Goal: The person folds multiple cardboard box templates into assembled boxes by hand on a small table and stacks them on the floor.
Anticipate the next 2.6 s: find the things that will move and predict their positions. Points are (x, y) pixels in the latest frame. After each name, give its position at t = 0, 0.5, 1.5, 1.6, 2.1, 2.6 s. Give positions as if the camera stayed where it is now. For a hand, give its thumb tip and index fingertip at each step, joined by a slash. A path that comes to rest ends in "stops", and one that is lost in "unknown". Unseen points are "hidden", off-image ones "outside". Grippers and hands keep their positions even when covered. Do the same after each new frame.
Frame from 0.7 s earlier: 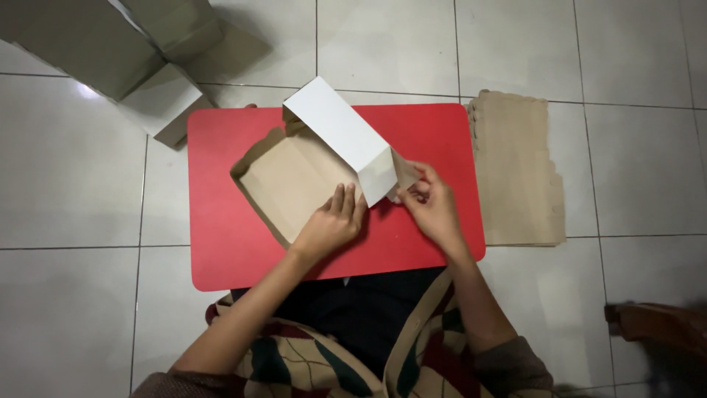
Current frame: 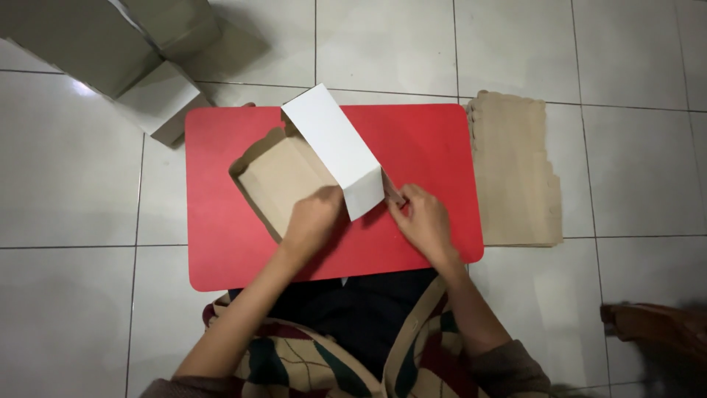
left hand: (343, 199)/(343, 186) (364, 228)/(348, 182) (338, 195)/(340, 185) (341, 197)/(342, 187) (338, 219)/(343, 186) (342, 201)/(339, 194)
right hand: (391, 208)/(397, 204) (395, 202)/(395, 197) (352, 201)/(358, 207) (351, 200)/(357, 206) (341, 208)/(364, 199) (350, 211)/(362, 207)

